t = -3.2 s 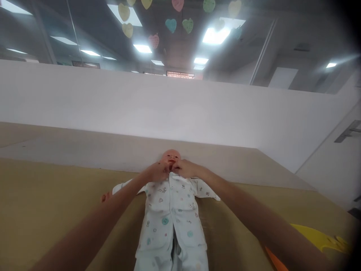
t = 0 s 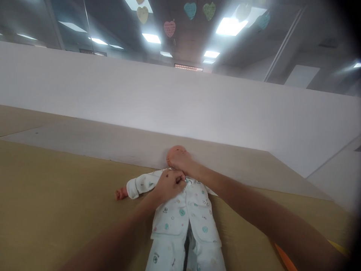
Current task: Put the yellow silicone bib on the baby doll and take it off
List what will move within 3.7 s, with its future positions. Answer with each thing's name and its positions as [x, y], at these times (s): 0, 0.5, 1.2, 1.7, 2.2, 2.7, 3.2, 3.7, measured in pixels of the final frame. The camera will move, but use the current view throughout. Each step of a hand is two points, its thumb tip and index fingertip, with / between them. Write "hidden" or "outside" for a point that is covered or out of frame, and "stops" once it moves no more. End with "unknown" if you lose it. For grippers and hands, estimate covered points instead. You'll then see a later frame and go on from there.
left hand: [182, 182]/[181, 185] [162, 181]/[166, 170] [159, 187]/[166, 178] [161, 177]/[170, 168] [175, 174]/[177, 175] [175, 172]/[174, 173] [171, 168]/[171, 172] [168, 162]/[168, 166]

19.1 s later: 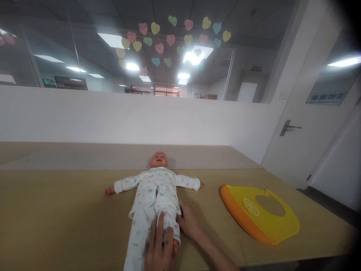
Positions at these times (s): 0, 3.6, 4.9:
baby doll in white patterned pajamas: [156, 196] [158, 200] [158, 204]
left hand: [168, 239]/[171, 229] [159, 258]/[157, 238] [130, 265]/[131, 262]

